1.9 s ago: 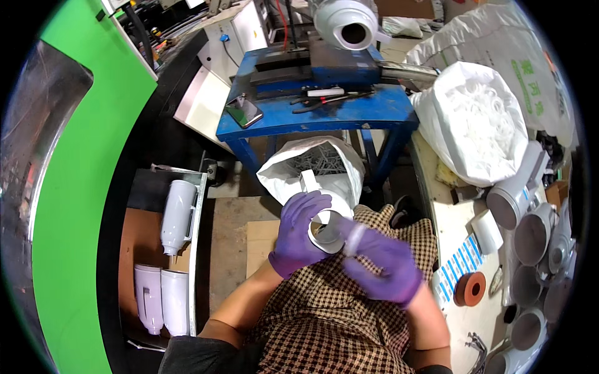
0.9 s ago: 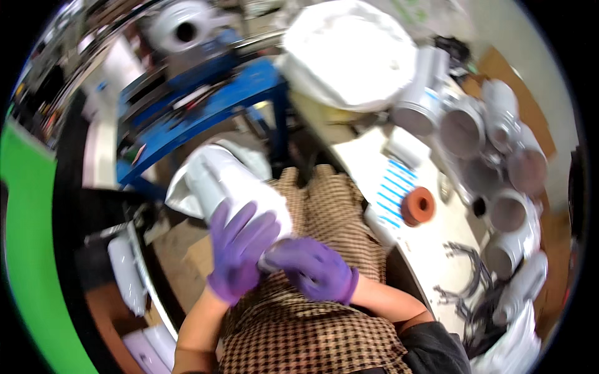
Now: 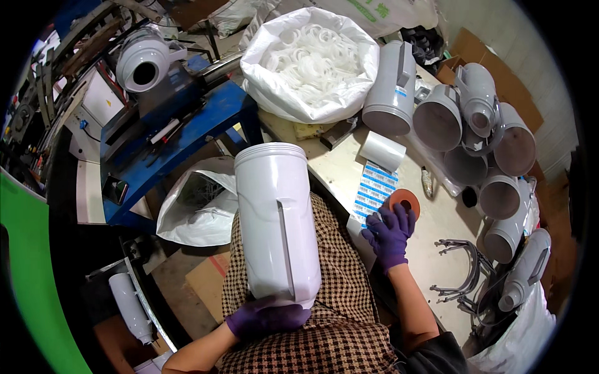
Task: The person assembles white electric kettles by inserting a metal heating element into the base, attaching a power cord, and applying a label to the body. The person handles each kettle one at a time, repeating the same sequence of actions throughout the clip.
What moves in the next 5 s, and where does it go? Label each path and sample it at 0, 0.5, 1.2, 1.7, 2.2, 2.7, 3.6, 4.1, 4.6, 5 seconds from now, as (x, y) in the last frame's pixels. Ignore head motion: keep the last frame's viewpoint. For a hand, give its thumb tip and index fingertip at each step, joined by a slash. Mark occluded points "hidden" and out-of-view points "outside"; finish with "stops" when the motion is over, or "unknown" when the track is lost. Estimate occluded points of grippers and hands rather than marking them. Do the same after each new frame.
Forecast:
white plastic kettle body: (277, 224) (279, 225) (280, 225) (250, 230) (134, 225) (140, 83) (173, 33) stops
white plastic kettle body: (143, 62) (143, 62) (143, 62) (143, 62) (144, 57) (341, 255) (304, 218) (215, 243) (258, 213) (300, 178)
blue and white barcode sticker: hidden (374, 219) (290, 175) (289, 164) (109, 178) hidden hidden hidden hidden hidden
left hand: (268, 291)/(296, 301) (273, 301)/(298, 304) (278, 293)/(308, 302) (257, 319)/(220, 278) (151, 304)/(132, 294) (173, 142)/(169, 111) (238, 155)/(239, 138) (94, 198)/(120, 162) (205, 149)/(212, 136) (271, 131)/(274, 125)
right hand: (367, 231)/(371, 224) (369, 227)/(375, 217) (295, 169)/(293, 167) (292, 156)/(300, 149) (173, 94)/(166, 76) (412, 218)/(404, 190) (314, 151)/(318, 152) (292, 168)/(296, 160) (350, 271)/(351, 260) (401, 297)/(410, 281)

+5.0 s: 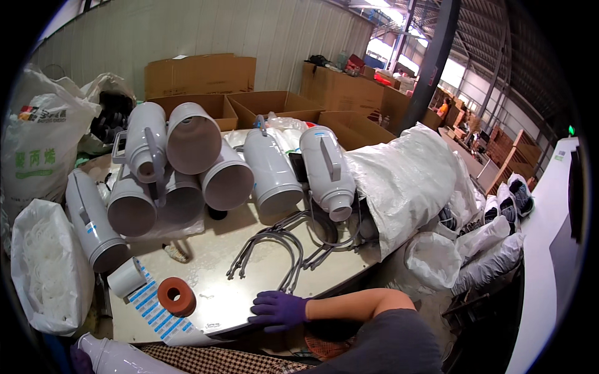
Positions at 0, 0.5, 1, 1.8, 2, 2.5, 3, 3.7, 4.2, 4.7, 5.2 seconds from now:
white plastic kettle body: (122, 360) outside (130, 372) outside outside outside outside outside outside outside outside
gray U-shaped handle: (279, 234) (279, 234) (278, 232) (55, 300) hidden hidden hidden (49, 321) (49, 339) (51, 338) (56, 346)
left hand: (80, 354)/(78, 344) (77, 373)/(76, 360) (94, 362)/(99, 357) (90, 365)/(94, 349) unknown
right hand: (268, 326)/(254, 315) (268, 326)/(254, 314) (233, 251)/(243, 241) (109, 313)/(97, 309) (91, 338)/(82, 339) outside (87, 350)/(85, 351) (95, 337)/(95, 340) (114, 350)/(97, 344) (97, 310)/(93, 344) (86, 325)/(88, 355)

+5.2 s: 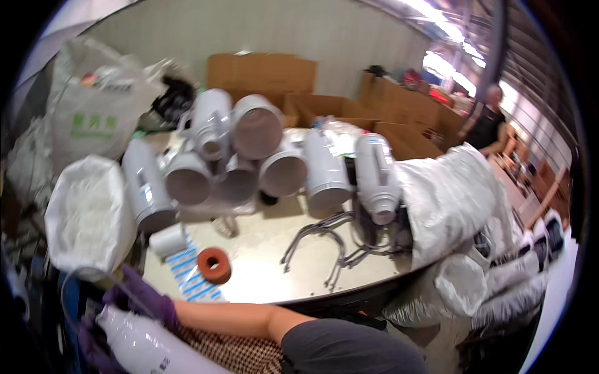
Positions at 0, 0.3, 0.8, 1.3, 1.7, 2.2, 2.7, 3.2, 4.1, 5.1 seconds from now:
white plastic kettle body: (154, 346) (145, 332) (144, 332) (168, 340) (305, 150) hidden hidden hidden hidden hidden
gray U-shaped handle: (84, 271) (90, 258) (89, 256) (98, 236) (416, 174) hidden hidden hidden hidden hidden
left hand: (84, 325)/(89, 316) (81, 317)/(89, 307) (80, 322)/(88, 312) (81, 308)/(87, 294) (113, 358)/(113, 348) outside unknown
right hand: (122, 267)/(110, 294) (133, 254)/(117, 287) (134, 254)/(112, 282) (133, 278)/(117, 284) (387, 187)/(390, 171) (316, 179)/(315, 170) (167, 282)/(157, 271) (163, 308)/(154, 304) outside outside

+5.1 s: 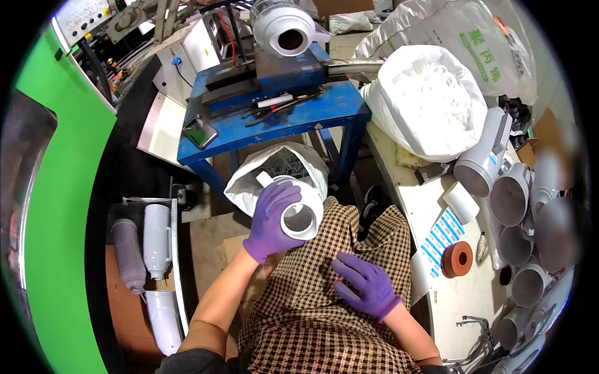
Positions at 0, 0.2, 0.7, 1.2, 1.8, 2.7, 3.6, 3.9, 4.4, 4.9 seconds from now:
white plastic kettle body: (295, 206) (301, 207) (314, 217) (320, 244) (272, 234) (354, 233) (381, 231) (372, 229) (366, 231) (318, 217)
white plastic ring: hidden hidden hidden (467, 102) (303, 241) (314, 254) hidden hidden hidden hidden
blue and white barcode sticker: hidden hidden hidden hidden hidden hidden (429, 270) (431, 270) (382, 193) (356, 178)
left hand: (310, 231)/(300, 199) (294, 256)/(280, 221) (303, 269)/(294, 236) (299, 260)/(289, 229) (312, 256)/(306, 219) (326, 264)/(329, 236) (325, 319)/(343, 318) (322, 306)/(342, 313) (327, 301)/(347, 316) (272, 299)/(251, 243)
right hand: (336, 288)/(335, 265) (394, 251)/(401, 232) (441, 121)/(437, 118) (466, 101)/(464, 96) (312, 261)/(299, 248) (312, 274)/(311, 262) (428, 275)/(435, 270) (431, 276)/(436, 275) (396, 186)/(392, 196) (362, 170)/(373, 147)

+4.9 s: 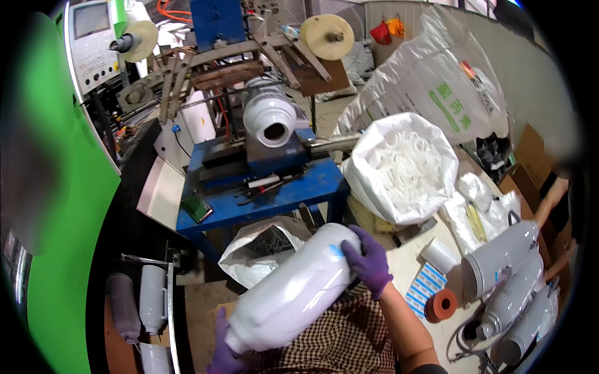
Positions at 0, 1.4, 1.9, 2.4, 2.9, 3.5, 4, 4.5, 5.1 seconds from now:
white plastic kettle body: (270, 112) (381, 308) (344, 303) (340, 313) (365, 327) (363, 332) (368, 322) (353, 322) (358, 324)
white plastic kettle body: (295, 290) (291, 121) stops
gray U-shaped handle: (483, 363) (483, 363) (481, 371) (496, 324) (424, 196) (342, 295) (389, 190) (386, 200) (402, 363)
left hand: (262, 354)/(244, 307) (365, 243)/(389, 201) (340, 220)/(339, 214) (330, 240)/(333, 228) (364, 261)/(370, 254) (362, 268)/(369, 262) (365, 254)/(369, 245) (324, 231)/(348, 240) (357, 316)/(367, 307)
right hand: (339, 245)/(350, 222) (411, 256)/(416, 232) (465, 349)/(470, 353) (482, 346)/(494, 331) (438, 256)/(424, 245) (391, 316)/(389, 308) (415, 249)/(406, 242) (429, 257)/(390, 248) (388, 262)/(366, 247)

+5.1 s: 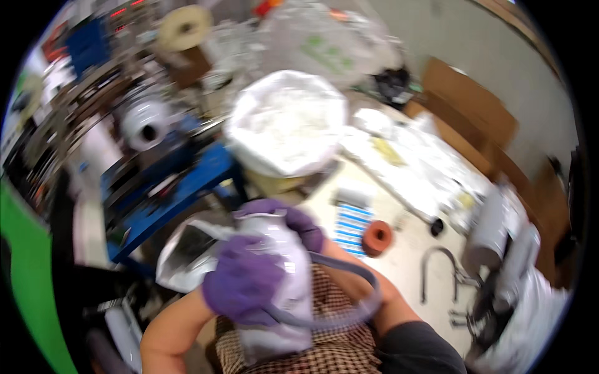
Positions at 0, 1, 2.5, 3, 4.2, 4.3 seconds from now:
white plastic kettle body: (273, 285) (495, 139) hidden hidden hidden hidden
gray U-shaped handle: (360, 309) (503, 126) hidden hidden hidden hidden
left hand: (270, 278)/(274, 266) (252, 236)/(248, 230) (246, 235)/(246, 228) (258, 241)/(260, 233) (303, 255)/(292, 255) (313, 285)/(307, 282)
right hand: (283, 217)/(258, 209) (245, 264)/(246, 243) (261, 242)/(261, 233) (241, 210)/(236, 194) (325, 193)/(309, 177) (322, 197)/(293, 180)

